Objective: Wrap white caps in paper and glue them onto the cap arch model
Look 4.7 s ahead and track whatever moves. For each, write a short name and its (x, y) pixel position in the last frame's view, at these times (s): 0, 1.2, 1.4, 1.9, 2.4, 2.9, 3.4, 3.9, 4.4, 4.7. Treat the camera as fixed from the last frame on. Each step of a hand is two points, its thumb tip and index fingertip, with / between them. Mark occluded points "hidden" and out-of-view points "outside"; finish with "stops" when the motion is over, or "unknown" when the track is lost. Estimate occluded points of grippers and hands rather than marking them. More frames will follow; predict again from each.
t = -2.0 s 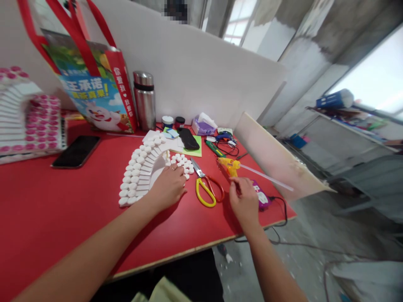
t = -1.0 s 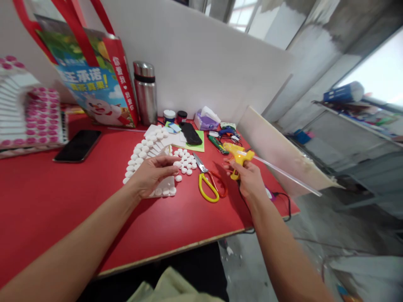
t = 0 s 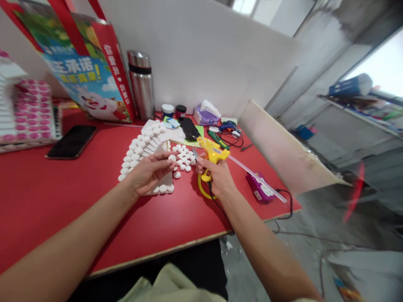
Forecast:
yellow hot glue gun: (213, 154) (198, 156) (204, 155) (196, 158) (197, 157) (200, 154) stops
paper-wrapped white cap: (172, 159) (178, 161) (167, 153) (162, 150) (163, 151) (163, 151) (164, 152) (165, 153) (168, 157) (169, 158)
left hand: (173, 162)/(175, 153) (184, 162)/(183, 155) (174, 153)/(172, 150) (166, 151)/(167, 149) (167, 152)/(167, 150) (168, 152)/(167, 149) (168, 153)/(167, 149) (171, 155)/(170, 153) (172, 159)/(171, 156) (173, 159)/(172, 158)
right hand: (196, 159)/(201, 157) (182, 161)/(183, 159) (192, 153)/(192, 156) (184, 157)/(183, 157) (186, 158)/(184, 160) (188, 157)/(188, 159) stops

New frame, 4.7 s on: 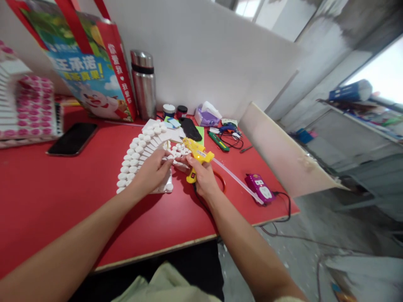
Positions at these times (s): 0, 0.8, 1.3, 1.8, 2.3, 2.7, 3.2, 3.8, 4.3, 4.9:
yellow hot glue gun: (198, 153) (201, 151) (209, 152) (211, 151) (208, 151) (203, 152) (196, 156) (194, 157) (195, 156) (216, 168)
paper-wrapped white cap: (170, 158) (167, 155) (168, 155) (169, 155) (171, 156) (173, 158) (179, 159) (177, 162) (177, 161) (175, 158)
left hand: (174, 159)/(173, 158) (173, 157)/(170, 154) (173, 157)/(171, 153) (174, 159)/(173, 151) (176, 159)/(174, 152) (176, 162)/(179, 153) (179, 163)/(185, 158) (180, 165)/(185, 159) (180, 163)/(183, 159) (175, 160)/(176, 154)
right hand: (187, 156)/(188, 157) (191, 153)/(190, 155) (198, 151)/(195, 155) (199, 151)/(196, 155) (197, 151)/(193, 156) (190, 156)/(190, 155) (180, 162)/(183, 162) (179, 163)/(182, 162) (182, 161)/(183, 161) (205, 170)/(200, 176)

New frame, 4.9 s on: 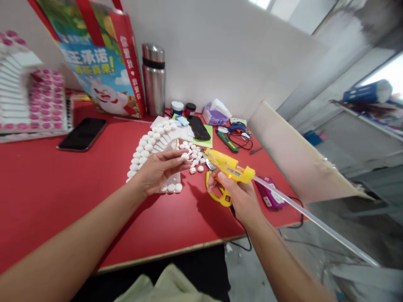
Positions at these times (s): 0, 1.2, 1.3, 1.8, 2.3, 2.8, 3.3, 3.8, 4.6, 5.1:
yellow hot glue gun: (230, 170) (220, 175) (220, 175) (219, 176) (222, 177) (221, 177) (220, 177) (234, 145) (226, 146) (226, 146)
left hand: (185, 159)/(186, 153) (184, 161)/(188, 155) (184, 161)/(187, 154) (183, 161)/(186, 154) (182, 161)/(184, 154) (183, 163)/(184, 156) (183, 162)/(184, 154) (182, 155)/(180, 149) (179, 157)/(180, 161) (177, 158)/(177, 160)
right hand: (219, 172)/(212, 177) (209, 178)/(211, 195) (208, 178)/(211, 195) (206, 180)/(212, 199) (208, 180)/(214, 198) (207, 179)/(215, 199) (208, 179)/(213, 197) (227, 144)/(220, 150) (221, 143)/(216, 148) (220, 144)/(215, 149)

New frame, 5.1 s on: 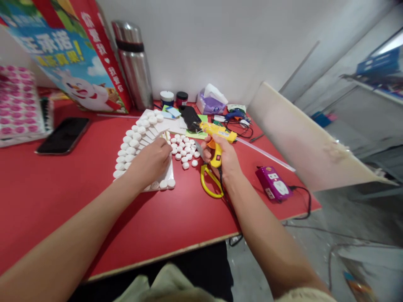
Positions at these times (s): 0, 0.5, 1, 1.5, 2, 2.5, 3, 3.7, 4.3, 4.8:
yellow hot glue gun: (219, 136) (218, 136) (227, 136) (225, 136) (225, 136) (224, 137) (224, 137) (224, 136) (222, 136) (210, 142)
paper-wrapped white cap: hidden hidden hidden hidden hidden hidden hidden hidden (177, 153) (168, 142)
left hand: (168, 153)/(168, 156) (163, 156)/(170, 157) (163, 149)/(162, 151) (166, 151)/(163, 154) (162, 152)/(161, 156) (167, 152)/(163, 153) (163, 152)/(162, 155) (186, 165)/(187, 167) (182, 156)/(178, 152) (167, 146)/(169, 136)
right hand: (212, 134)/(207, 140) (212, 133)/(207, 139) (219, 133)/(216, 138) (217, 133)/(214, 139) (217, 134)/(214, 140) (217, 134)/(214, 140) (216, 133)/(214, 140) (216, 133)/(214, 140) (213, 134)/(211, 142) (203, 144)/(203, 156)

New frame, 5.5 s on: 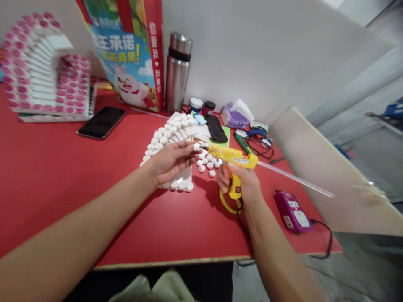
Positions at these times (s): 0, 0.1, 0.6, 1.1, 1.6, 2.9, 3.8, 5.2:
yellow hot glue gun: (235, 159) (235, 160) (235, 159) (234, 160) (235, 159) (245, 156) (247, 157) (249, 155)
paper-wrapped white cap: (197, 148) (197, 148) (197, 147) (197, 146) (197, 147) hidden hidden (191, 157)
left hand: (194, 149)/(196, 145) (194, 149)/(196, 145) (193, 149)/(196, 146) (193, 149)/(196, 145) (194, 149)/(197, 145) (193, 161)/(192, 164) (191, 160)/(194, 160) (187, 159)/(195, 157)
right hand: (228, 164)/(228, 178) (227, 164)/(228, 178) (225, 163)/(229, 178) (225, 164)/(230, 180) (226, 162)/(230, 177) (239, 157)/(238, 175) (241, 157)/(239, 173) (243, 155)/(238, 171)

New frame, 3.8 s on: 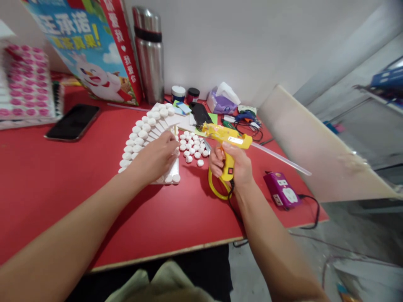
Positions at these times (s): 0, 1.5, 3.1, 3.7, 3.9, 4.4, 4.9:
yellow hot glue gun: (229, 140) (231, 139) (236, 136) (236, 136) (235, 136) (229, 139) (223, 146)
paper-wrapped white cap: (189, 159) (189, 159) (189, 159) (190, 159) (189, 154) (182, 144) (177, 136)
left hand: (176, 152)/(179, 152) (171, 151)/(180, 148) (179, 154)/(185, 153) (191, 160)/(192, 161) (193, 157)/(192, 150) (187, 148)/(189, 138) (179, 138)/(179, 131)
right hand: (222, 142)/(224, 158) (224, 139)/(222, 156) (227, 137)/(223, 146) (227, 136)/(223, 145) (227, 137)/(222, 146) (220, 141)/(214, 149) (210, 152)/(212, 162)

